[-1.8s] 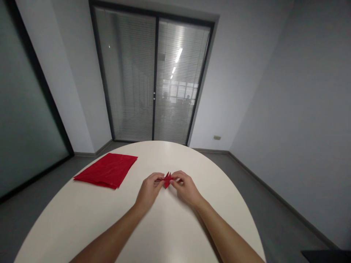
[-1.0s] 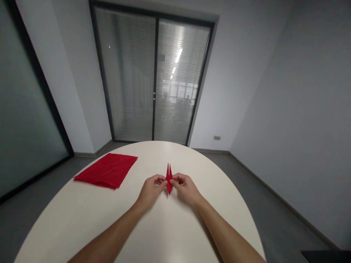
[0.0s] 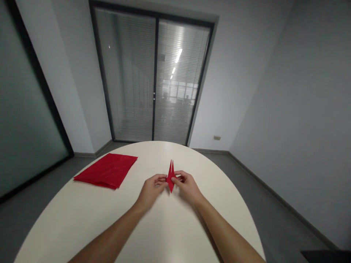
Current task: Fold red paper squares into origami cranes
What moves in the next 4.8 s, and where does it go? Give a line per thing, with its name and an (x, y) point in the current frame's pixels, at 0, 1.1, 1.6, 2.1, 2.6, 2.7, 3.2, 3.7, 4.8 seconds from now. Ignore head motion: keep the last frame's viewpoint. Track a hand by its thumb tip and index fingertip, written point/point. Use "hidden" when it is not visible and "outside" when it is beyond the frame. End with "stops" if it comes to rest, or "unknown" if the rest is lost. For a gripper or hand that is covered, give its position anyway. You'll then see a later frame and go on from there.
right hand: (171, 178)/(171, 175) (173, 180)/(173, 172) (173, 182)/(173, 168) (175, 175)/(174, 170) (176, 174)/(178, 174) (176, 175)/(179, 175) (178, 173)/(178, 174) (176, 176)/(177, 177) (176, 176)/(175, 176)

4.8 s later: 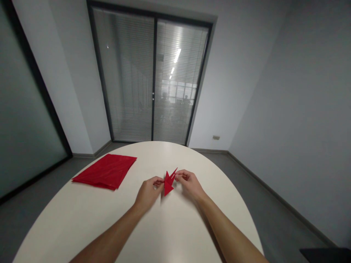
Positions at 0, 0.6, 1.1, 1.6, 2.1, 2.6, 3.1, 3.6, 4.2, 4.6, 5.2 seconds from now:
right hand: (175, 176)/(175, 176) (173, 177)/(175, 175) (172, 178)/(171, 175) (173, 177)/(173, 177) (173, 177)/(173, 169) (169, 185)/(169, 176) (170, 183)/(167, 178) (172, 182)/(171, 180) (171, 180)/(172, 179) (171, 184)/(171, 181) (172, 185)/(171, 181)

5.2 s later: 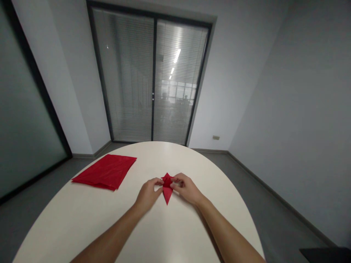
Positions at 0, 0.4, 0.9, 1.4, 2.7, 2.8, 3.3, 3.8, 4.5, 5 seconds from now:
red origami crane: (167, 187) (169, 187) (168, 184) (166, 177) (166, 178) (167, 178) (168, 178) (179, 170) (193, 162) (192, 162)
left hand: (162, 187)/(165, 184) (162, 190)/(165, 184) (165, 185)/(163, 179) (164, 180)/(160, 177) (165, 183)/(159, 176) (166, 182)/(159, 176) (165, 182)/(160, 177) (160, 185)/(159, 179) (154, 186)/(155, 179) (157, 186)/(159, 179)
right hand: (172, 185)/(171, 182) (172, 180)/(171, 183) (170, 181)/(171, 183) (169, 184)/(175, 174) (169, 184)/(175, 175) (170, 184)/(175, 175) (170, 182)/(174, 176) (179, 174)/(182, 172) (194, 166)/(195, 165) (193, 166)/(195, 166)

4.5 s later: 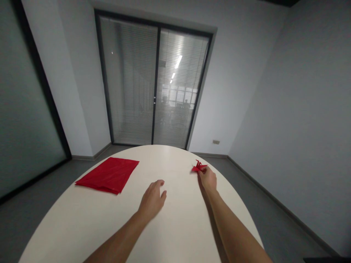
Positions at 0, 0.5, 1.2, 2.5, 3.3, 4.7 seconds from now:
red paper square: (109, 175) (109, 175) (109, 175) (159, 184) (174, 206) (172, 198)
left hand: (163, 191)/(164, 183) (166, 190)/(167, 183) (147, 184)/(148, 175) (172, 201)/(174, 191) (169, 196)/(171, 185) (169, 198)/(171, 186)
right hand: (200, 171)/(200, 171) (198, 171)/(200, 171) (197, 182)/(197, 181) (197, 181)/(196, 178) (173, 197)/(170, 186) (177, 193)/(174, 184)

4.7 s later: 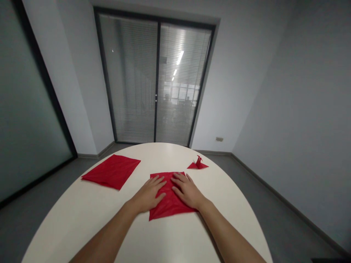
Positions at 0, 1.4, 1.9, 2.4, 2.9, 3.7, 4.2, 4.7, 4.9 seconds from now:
red paper square: (170, 194) (171, 185) (168, 182) (169, 180) (170, 182) (168, 185) (169, 186) (169, 193) (169, 194)
left hand: (165, 194)/(168, 182) (160, 198)/(164, 196) (156, 187)/(153, 193) (157, 180)/(157, 178) (160, 183)/(163, 170) (167, 193)/(164, 180) (168, 193)/(168, 181) (163, 188)/(165, 183) (165, 192)/(167, 183)
right hand: (173, 188)/(170, 179) (175, 205)/(171, 187) (185, 200)/(178, 188) (183, 181)/(181, 178) (181, 180)/(182, 169) (172, 190)/(172, 179) (177, 190)/(173, 179) (180, 184)/(176, 178) (180, 184)/(179, 175)

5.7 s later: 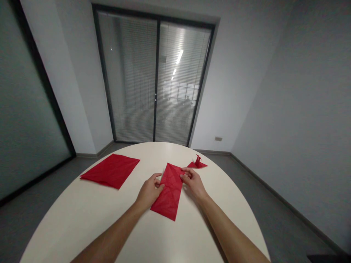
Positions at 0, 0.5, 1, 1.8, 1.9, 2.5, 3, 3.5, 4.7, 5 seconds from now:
red paper square: (169, 190) (167, 180) (169, 182) (168, 173) (167, 178) (167, 188) (167, 188) (172, 183) (169, 185) (165, 187)
left hand: (163, 184)/(163, 175) (163, 176)/(158, 173) (163, 179)/(163, 173) (159, 180)/(162, 179) (159, 185)/(163, 184) (166, 194)/(167, 181) (164, 192)/(165, 180) (164, 191)/(169, 185) (162, 183)/(159, 169) (161, 176)/(162, 175)
right hand: (180, 175)/(182, 170) (176, 180)/(177, 173) (178, 178)/(177, 172) (179, 179)/(177, 179) (179, 183)/(176, 184) (168, 196)/(164, 182) (174, 188)/(168, 179) (178, 186)/(173, 178) (178, 185)/(172, 175) (174, 186)/(172, 172)

